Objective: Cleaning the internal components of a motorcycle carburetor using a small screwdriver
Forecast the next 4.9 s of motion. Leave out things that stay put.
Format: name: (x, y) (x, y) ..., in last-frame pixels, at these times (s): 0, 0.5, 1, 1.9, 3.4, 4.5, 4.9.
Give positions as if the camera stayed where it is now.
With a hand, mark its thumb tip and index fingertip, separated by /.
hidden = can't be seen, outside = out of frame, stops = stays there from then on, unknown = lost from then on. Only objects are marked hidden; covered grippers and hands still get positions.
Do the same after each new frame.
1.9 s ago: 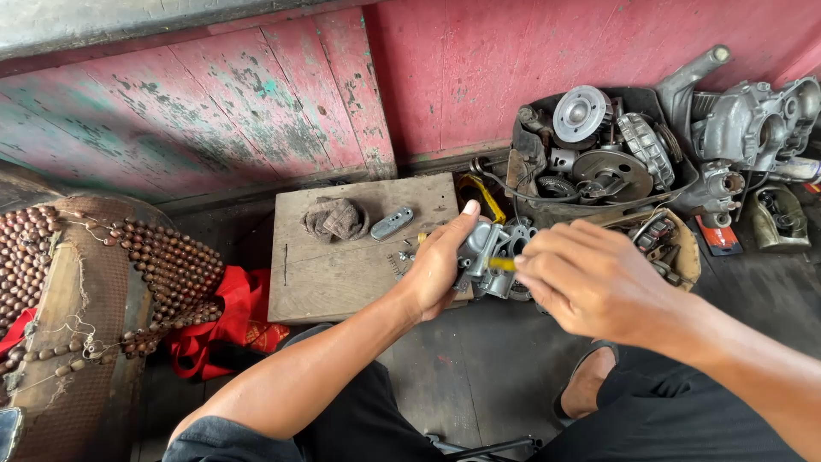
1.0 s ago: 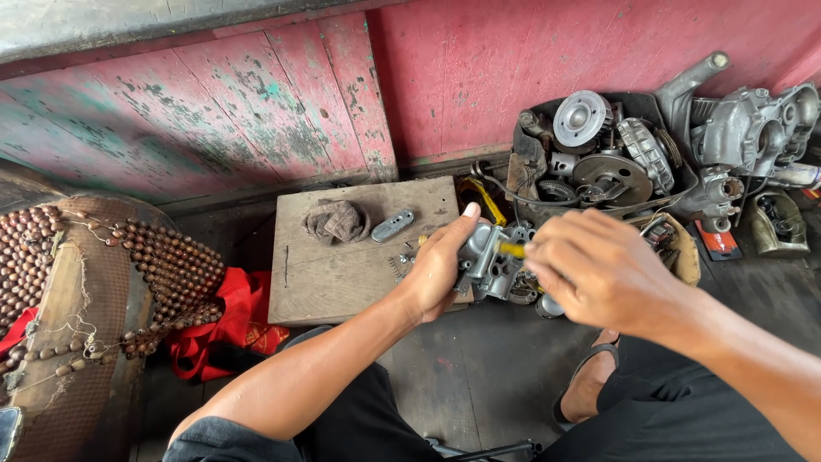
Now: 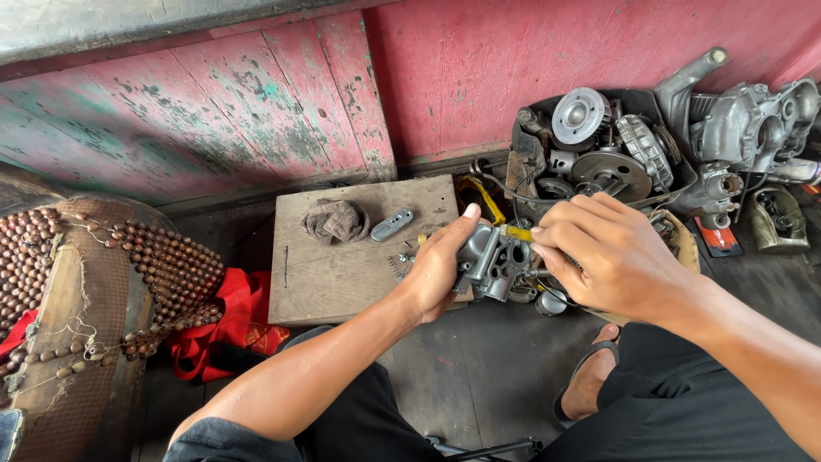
yellow toothbrush: (520, 234) (509, 258) (508, 257) (521, 235) (520, 237) (505, 260) (504, 259)
right hand: (536, 241)/(548, 248) (524, 271)/(537, 277) (524, 268)/(534, 275) (536, 246)/(550, 255) (538, 246)/(549, 249) (526, 259)/(527, 270) (521, 262)/(528, 267)

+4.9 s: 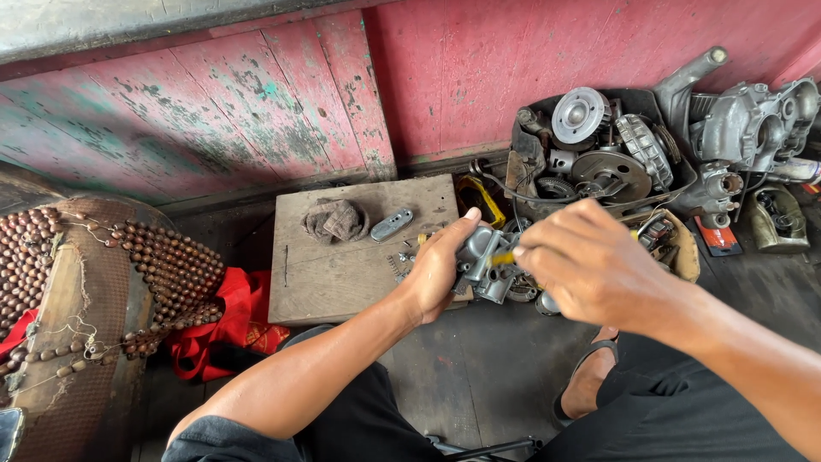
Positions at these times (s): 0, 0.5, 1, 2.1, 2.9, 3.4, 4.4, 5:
silver metal carburetor body: (488, 261) (489, 259) (485, 256) (502, 249) (494, 243) (493, 244) (489, 252) (490, 252)
yellow toothbrush: (504, 258) (516, 237) (507, 256) (521, 236) (521, 249) (516, 256) (567, 200) (577, 192)
left hand: (484, 208)/(505, 236) (476, 210)/(494, 234) (472, 206)/(491, 233) (481, 213)/(469, 213) (488, 223)/(471, 223) (490, 233)/(493, 197) (485, 217)/(481, 206) (484, 216)/(490, 205)
right hand: (521, 261)/(528, 267) (535, 240)/(542, 246) (525, 253)/(533, 261) (545, 232)/(542, 239) (547, 234)/(541, 249) (547, 240)/(538, 255) (534, 254)/(524, 255) (546, 240)/(530, 246)

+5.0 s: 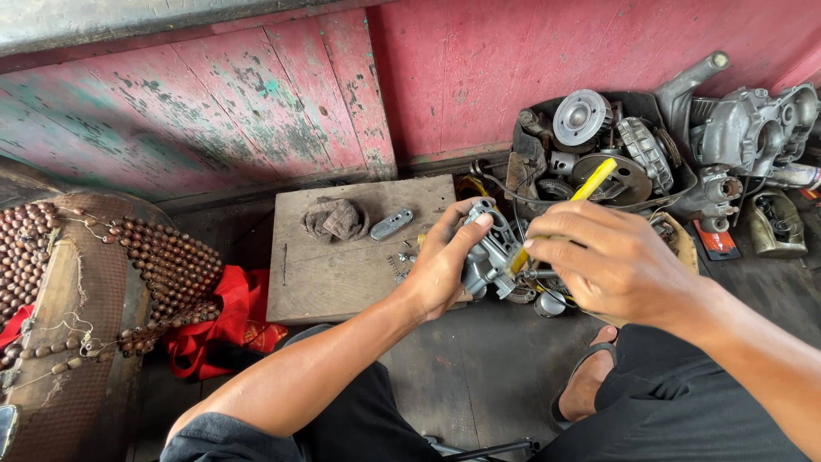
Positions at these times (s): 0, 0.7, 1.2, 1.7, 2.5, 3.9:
yellow toothbrush: (581, 194) (580, 198) (569, 211) (584, 194) stops
left hand: (486, 217)/(492, 206) (478, 208)/(485, 210) (479, 206)/(487, 214) (476, 213)/(474, 224) (477, 203)/(489, 208) (479, 202)/(489, 213)
right hand: (549, 242)/(533, 248) (551, 245)/(534, 254) (543, 262)/(528, 268) (558, 241)/(539, 247) (554, 246)/(542, 255) (552, 248)/(540, 254)

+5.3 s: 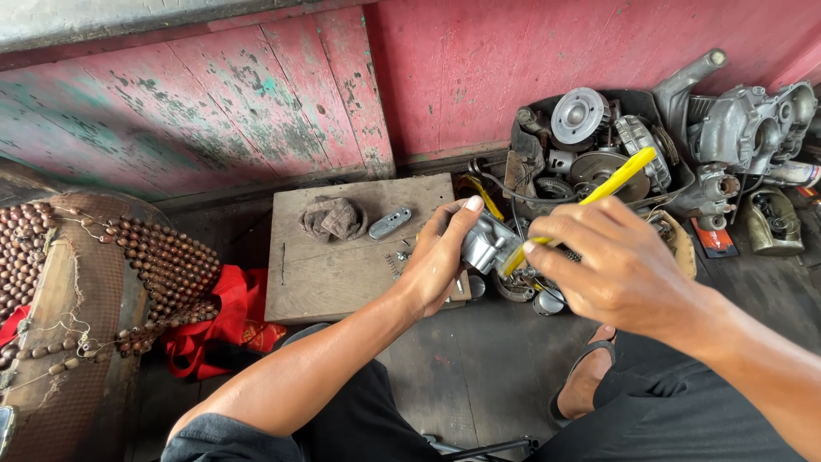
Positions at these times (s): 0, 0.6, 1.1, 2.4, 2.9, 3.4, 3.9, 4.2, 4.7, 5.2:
yellow toothbrush: (591, 198) (592, 196) (592, 188) (600, 192) (620, 178) (612, 176) (585, 205) (590, 204) (612, 185) (598, 201)
left hand: (476, 200)/(481, 207) (476, 200)/(478, 208) (477, 202)/(481, 218) (482, 206)/(486, 218) (483, 202)/(478, 207) (492, 208)/(480, 210) (501, 216)/(485, 217) (500, 219)/(483, 208) (509, 223)/(493, 217) (506, 219)/(496, 226)
right hand: (549, 247)/(535, 253) (554, 245)/(536, 251) (559, 234)/(544, 242) (553, 243)/(537, 252) (559, 222)/(553, 232) (559, 222)/(543, 235) (538, 262)/(522, 268) (547, 263)/(527, 273) (553, 243)/(539, 248) (541, 263)/(531, 273)

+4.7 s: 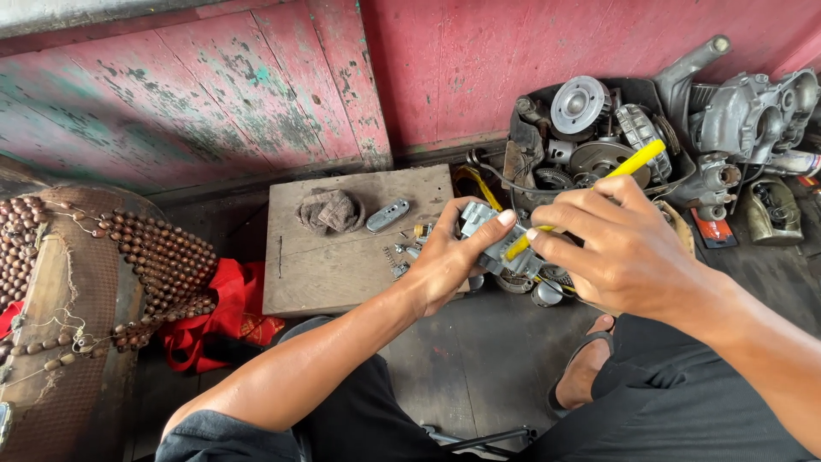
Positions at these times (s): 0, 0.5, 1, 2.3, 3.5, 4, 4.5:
silver metal carburetor body: (498, 243) (497, 244) (501, 248) (491, 233) (495, 231) (495, 232) (497, 217)
yellow toothbrush: (614, 176) (600, 192) (618, 173) (614, 179) (632, 178) (631, 182) (561, 231)
left hand: (508, 216)/(492, 209) (505, 211)/(494, 218) (503, 214)/(500, 227) (491, 205)/(487, 206) (498, 207)/(492, 209) (502, 214)/(492, 216) (497, 205)/(475, 190)
right hand: (553, 236)/(539, 241) (541, 256)/(531, 267) (552, 239)/(538, 248) (547, 244)/(537, 254) (523, 259)/(549, 254) (521, 268)/(542, 253) (532, 259)/(553, 230)

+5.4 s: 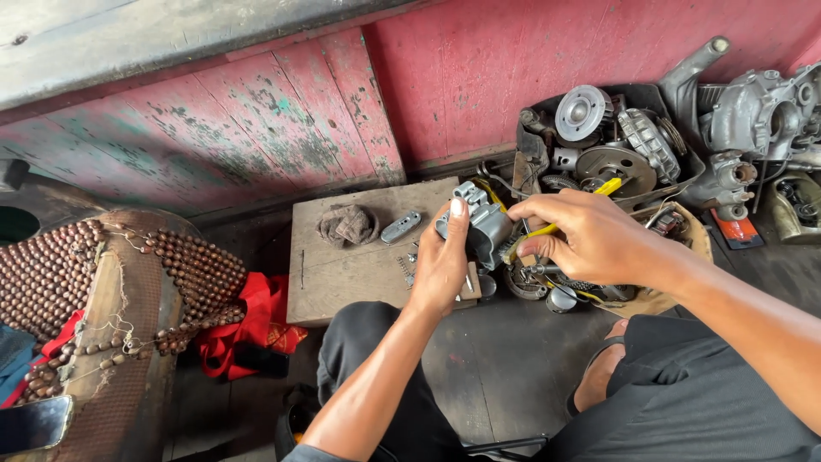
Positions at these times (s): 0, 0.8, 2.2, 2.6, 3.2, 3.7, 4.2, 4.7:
silver metal carburetor body: (481, 225) (476, 251) (473, 263) stops
yellow toothbrush: (544, 231) (580, 200) (578, 199) (578, 201) (578, 200) (570, 212) (569, 210) (577, 205)
left hand: (457, 200)/(473, 200) (458, 234)/(465, 242) (455, 240)/(472, 250) (456, 241)/(476, 252) (454, 239)/(471, 249) stops
right hand: (518, 247)/(512, 218) (509, 268)/(519, 255) (506, 263)/(523, 255) (505, 265)/(524, 259) (502, 265)/(520, 257) (493, 280)/(514, 273) (492, 283)/(515, 273) (498, 269)/(520, 264)

